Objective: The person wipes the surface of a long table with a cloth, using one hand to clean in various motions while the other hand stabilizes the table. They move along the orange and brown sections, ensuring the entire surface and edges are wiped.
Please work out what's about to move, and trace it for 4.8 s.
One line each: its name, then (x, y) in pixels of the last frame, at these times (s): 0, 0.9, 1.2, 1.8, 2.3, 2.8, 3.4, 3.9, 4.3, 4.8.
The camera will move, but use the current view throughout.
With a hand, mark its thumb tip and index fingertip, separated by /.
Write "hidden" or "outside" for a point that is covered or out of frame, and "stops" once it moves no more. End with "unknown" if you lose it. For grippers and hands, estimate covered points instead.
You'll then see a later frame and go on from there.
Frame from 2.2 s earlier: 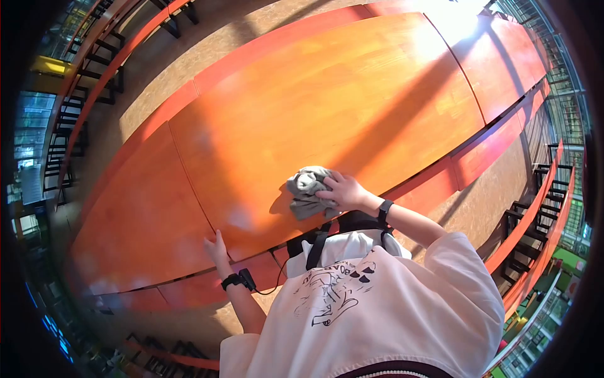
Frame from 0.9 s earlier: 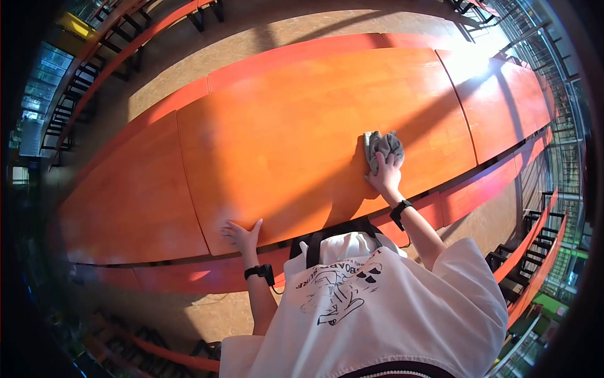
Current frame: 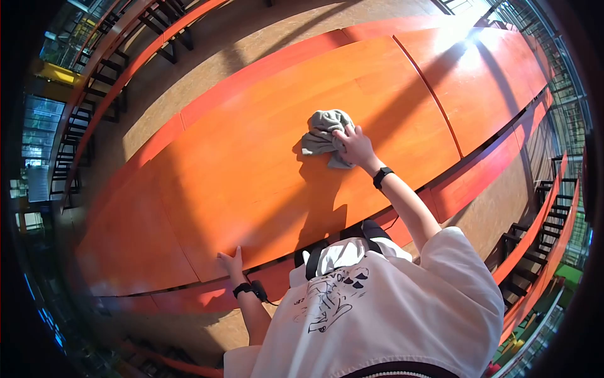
grey-green cleaning cloth: (327, 135) (432, 141) (293, 112) (189, 226) (354, 75) (429, 84) (194, 133) (166, 178) (237, 90) (257, 114)
left hand: (240, 246)/(217, 250) (218, 242)/(205, 250) (216, 240)/(208, 251) (222, 239)/(211, 249) (213, 241)/(207, 251) (213, 243)/(205, 255) (225, 238)/(214, 247) (231, 235)/(217, 246) (230, 235)/(218, 245) (221, 239)/(212, 249)
right hand: (343, 148)/(335, 134) (424, 141)/(436, 128) (285, 129)/(284, 108) (201, 234)/(194, 237) (366, 93)/(359, 74) (429, 87)/(439, 79) (202, 150)/(190, 140) (175, 178)/(165, 178) (245, 102)/(237, 88) (269, 126)/(261, 122)

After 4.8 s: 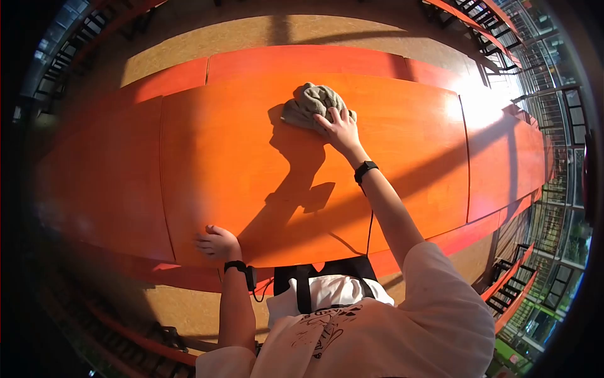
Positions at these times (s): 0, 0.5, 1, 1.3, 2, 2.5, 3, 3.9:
grey-green cleaning cloth: (315, 106) (439, 97) (460, 166) (443, 202) (443, 205) (457, 217) (485, 198) (470, 205)
left hand: (210, 226)/(195, 233) (277, 239)/(240, 230) (291, 242)/(246, 226) (297, 240)/(252, 223) (299, 242)/(251, 227) (389, 233)/(360, 212) (389, 232)/(365, 212) (391, 234)/(367, 214)
right hand: (322, 125)/(317, 116) (441, 113)/(442, 100) (453, 176)/(460, 169) (431, 218)/(442, 206) (431, 221)/(439, 209) (459, 229)/(461, 223) (478, 210)/(486, 200) (460, 221)/(466, 207)

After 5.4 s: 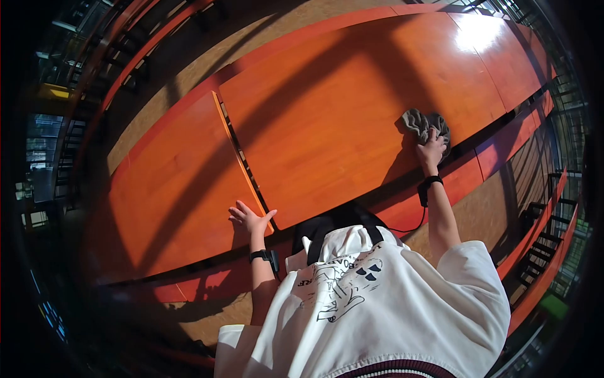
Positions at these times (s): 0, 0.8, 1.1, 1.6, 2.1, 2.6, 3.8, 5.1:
grey-green cleaning cloth: (426, 129) (272, 173) (273, 173) (377, 90) (372, 95) (251, 143) (268, 79) (413, 137)
right hand: (423, 146)/(431, 129) (272, 200)/(262, 188) (277, 196)/(266, 188) (385, 111)/(383, 93) (360, 106)/(363, 88) (264, 163)/(249, 153) (267, 97)/(259, 83) (416, 163)/(417, 144)

